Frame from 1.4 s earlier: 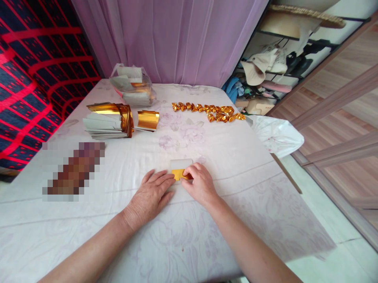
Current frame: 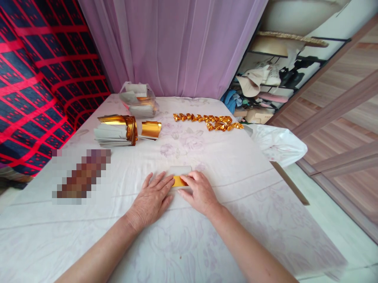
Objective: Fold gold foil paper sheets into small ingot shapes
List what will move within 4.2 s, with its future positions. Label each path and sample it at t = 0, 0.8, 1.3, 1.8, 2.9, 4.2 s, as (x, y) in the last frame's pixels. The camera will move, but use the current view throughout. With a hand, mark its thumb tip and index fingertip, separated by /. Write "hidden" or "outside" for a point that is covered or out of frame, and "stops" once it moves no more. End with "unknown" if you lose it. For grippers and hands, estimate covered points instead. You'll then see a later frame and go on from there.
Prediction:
gold foil paper sheet: (180, 177) (184, 184) (184, 178) stops
left hand: (171, 195)/(176, 182) (181, 196)/(179, 190) (182, 195)/(180, 189) (176, 188)/(175, 189) stops
right hand: (181, 190)/(180, 179) (193, 187)/(187, 185) (182, 191)/(182, 193) (183, 190)/(183, 191) (186, 184)/(189, 191) (185, 184)/(188, 187)

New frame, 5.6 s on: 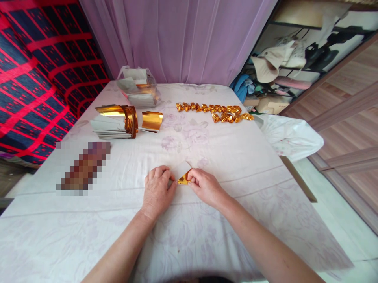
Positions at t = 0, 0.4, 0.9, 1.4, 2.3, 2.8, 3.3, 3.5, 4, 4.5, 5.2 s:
left hand: (174, 181)/(173, 181) (174, 181)/(173, 180) (173, 181)/(175, 179) (177, 184)/(183, 179) (178, 182)/(176, 177) (175, 187)/(176, 185) (175, 189)/(176, 186) (175, 189)/(177, 186) (175, 188)/(176, 188) stops
right hand: (193, 183)/(189, 182) (182, 181)/(186, 179) (193, 182)/(188, 180) (201, 181)/(189, 174) (192, 184)/(185, 179) (180, 190)/(179, 190) (185, 188)/(184, 190) (186, 187)/(185, 191) (186, 187)/(186, 190) stops

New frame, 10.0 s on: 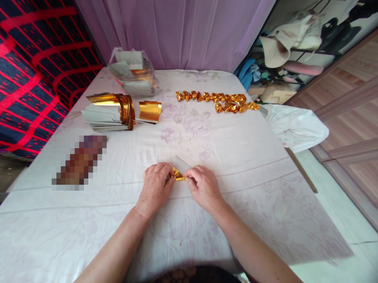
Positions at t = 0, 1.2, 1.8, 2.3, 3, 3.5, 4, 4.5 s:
left hand: (172, 176)/(173, 177) (168, 179)/(173, 176) (168, 178)/(175, 179) (168, 179)/(175, 179) (169, 178)/(175, 179) (169, 178)/(175, 179) (168, 179)/(175, 179) (164, 177)/(175, 169)
right hand: (190, 178)/(185, 179) (188, 178)/(184, 177) (187, 181)/(179, 174) (188, 181)/(177, 175) (191, 184)/(182, 177) (189, 185)/(179, 180) (194, 185)/(185, 179) (192, 183)/(186, 180)

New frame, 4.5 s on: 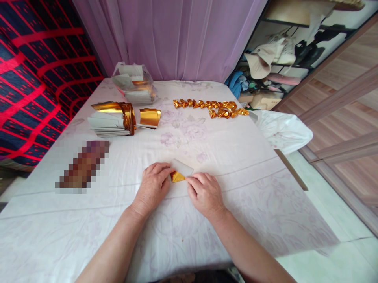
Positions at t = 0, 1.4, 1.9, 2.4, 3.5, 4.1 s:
left hand: (165, 178)/(175, 171) (174, 179)/(175, 176) (174, 178)/(174, 177) (173, 180)/(173, 179) (173, 175)/(169, 179) (173, 175)/(168, 180)
right hand: (191, 183)/(185, 180) (189, 181)/(185, 177) (186, 179)/(184, 178) (187, 178)/(184, 179) (187, 173)/(187, 177) (187, 174)/(187, 177)

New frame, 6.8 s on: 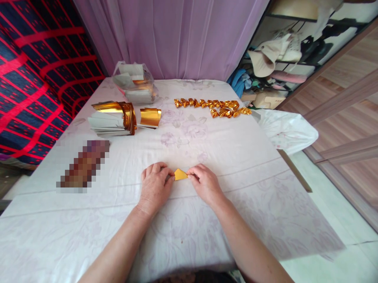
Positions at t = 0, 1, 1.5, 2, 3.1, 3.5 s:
left hand: (171, 177)/(173, 176) (167, 177)/(176, 172) (169, 179)/(173, 172) (169, 178)/(173, 179) (175, 179)/(178, 174) (177, 182)/(178, 176)
right hand: (191, 175)/(186, 176) (190, 177)/(181, 171) (187, 176)/(184, 174) (197, 173)/(190, 169) (193, 181)/(181, 179) (191, 182)/(180, 181)

